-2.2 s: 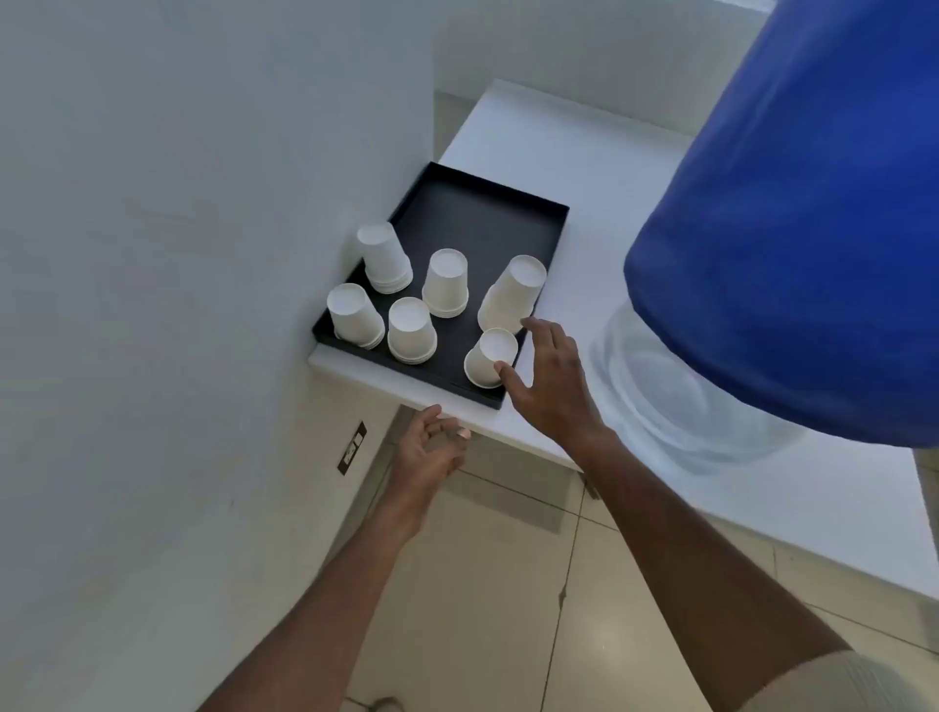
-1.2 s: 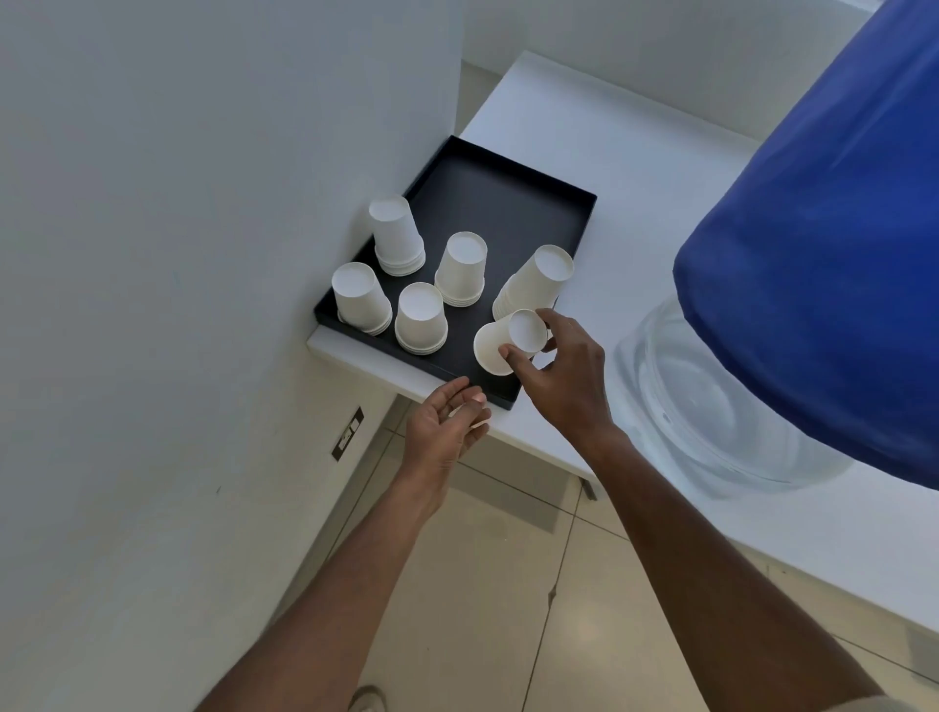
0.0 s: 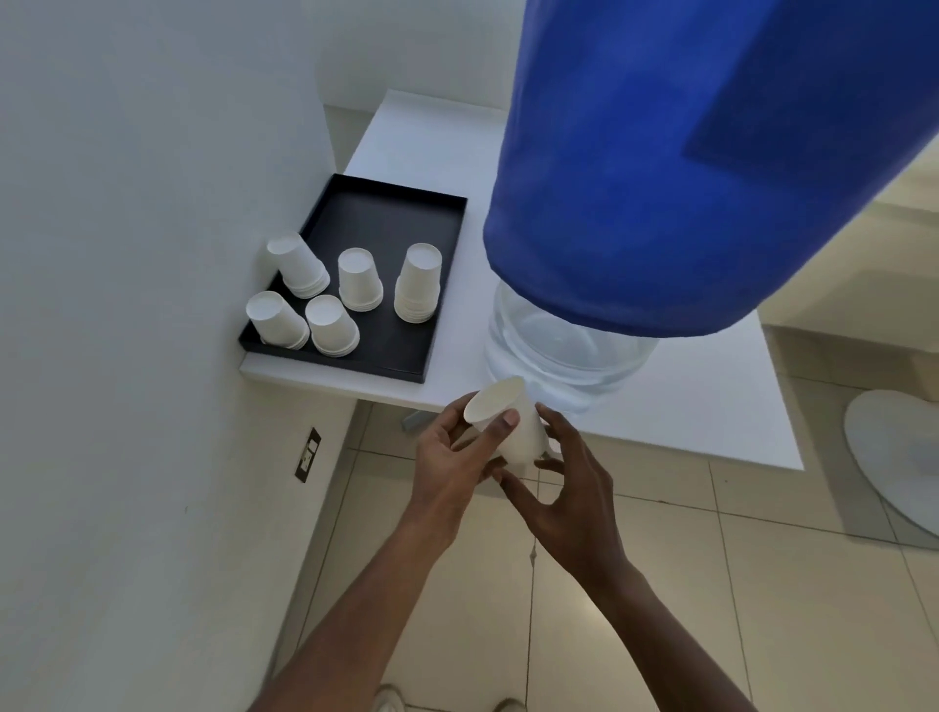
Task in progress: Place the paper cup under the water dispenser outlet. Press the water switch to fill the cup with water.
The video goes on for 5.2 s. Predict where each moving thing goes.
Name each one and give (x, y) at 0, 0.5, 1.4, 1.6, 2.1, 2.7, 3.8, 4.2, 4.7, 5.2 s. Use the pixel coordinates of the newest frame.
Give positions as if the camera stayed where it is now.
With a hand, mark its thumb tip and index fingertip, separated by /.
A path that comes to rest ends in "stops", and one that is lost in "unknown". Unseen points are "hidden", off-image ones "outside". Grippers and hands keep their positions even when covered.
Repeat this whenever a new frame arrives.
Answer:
white paper cup: (508, 420) (556, 453) (553, 489) (543, 481) (547, 451) stops
left hand: (512, 412)/(490, 389) (539, 431)/(547, 425) (537, 468)/(544, 476) (513, 438)/(520, 460) (562, 467)/(555, 428) (565, 420)/(554, 426) (564, 419)/(556, 418) stops
right hand: (496, 473)/(540, 407) (532, 480)/(576, 425) (524, 503)/(560, 470) (519, 495)/(554, 465) (521, 461)/(550, 440) stops

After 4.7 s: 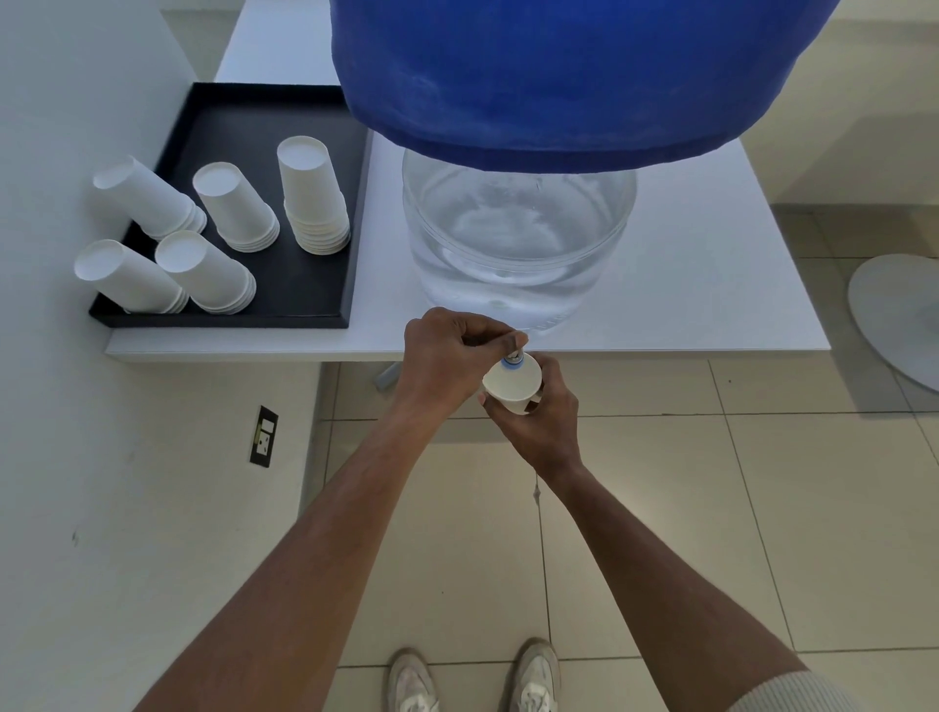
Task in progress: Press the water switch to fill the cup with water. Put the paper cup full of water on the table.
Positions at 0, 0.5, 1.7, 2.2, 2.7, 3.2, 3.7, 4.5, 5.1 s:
white paper cup: (512, 382) (513, 383) (525, 381) (524, 382) (523, 381) (522, 380) (525, 380) (535, 402) (609, 432)
left hand: (519, 337)/(511, 340) (522, 336)/(514, 340) (522, 346)/(523, 355) (515, 375)/(515, 381) (513, 375)/(515, 381) (513, 376)/(516, 380) (509, 373)/(510, 376) (461, 380)/(469, 391) (587, 426)/(598, 431)
right hand: (485, 394)/(518, 364) (486, 396)/(520, 367) (488, 394)/(517, 364) (494, 397)/(516, 363) (496, 396)/(517, 361) (496, 396)/(517, 362) (495, 392)/(519, 363) (507, 416)/(543, 382) (579, 451)/(620, 402)

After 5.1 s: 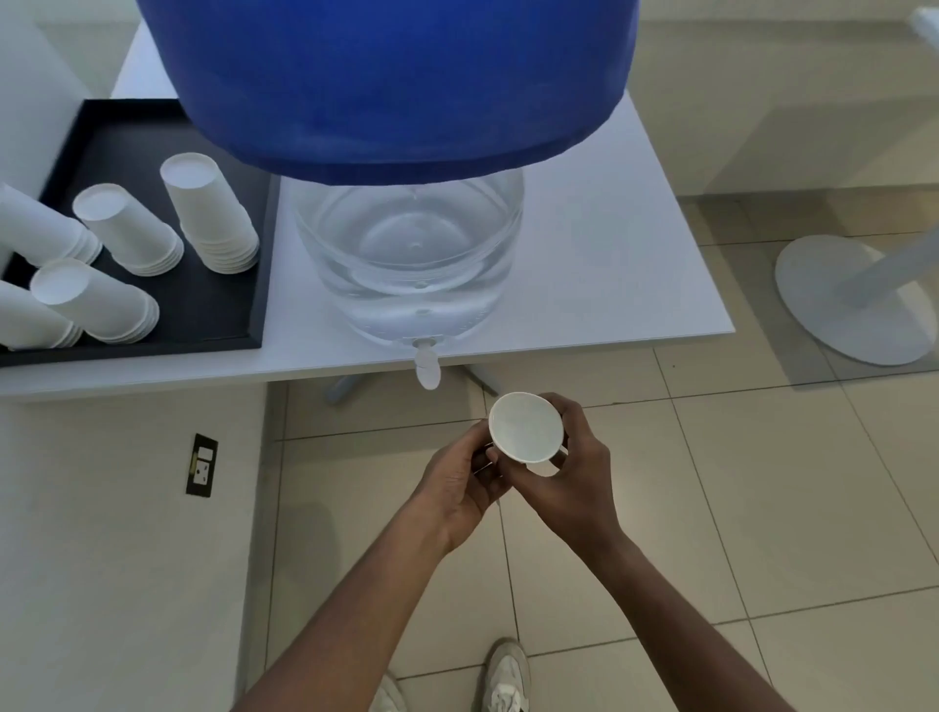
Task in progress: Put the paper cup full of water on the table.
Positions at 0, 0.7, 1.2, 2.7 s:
white paper cup: (525, 430) (629, 350) (620, 286) (599, 280)
left hand: (506, 427)/(517, 430) (604, 350)/(606, 359) (567, 270)/(578, 282) (572, 264)/(585, 284)
right hand: (495, 453)/(532, 400) (596, 371)/(640, 322) (587, 298)/(632, 268) (568, 303)/(604, 272)

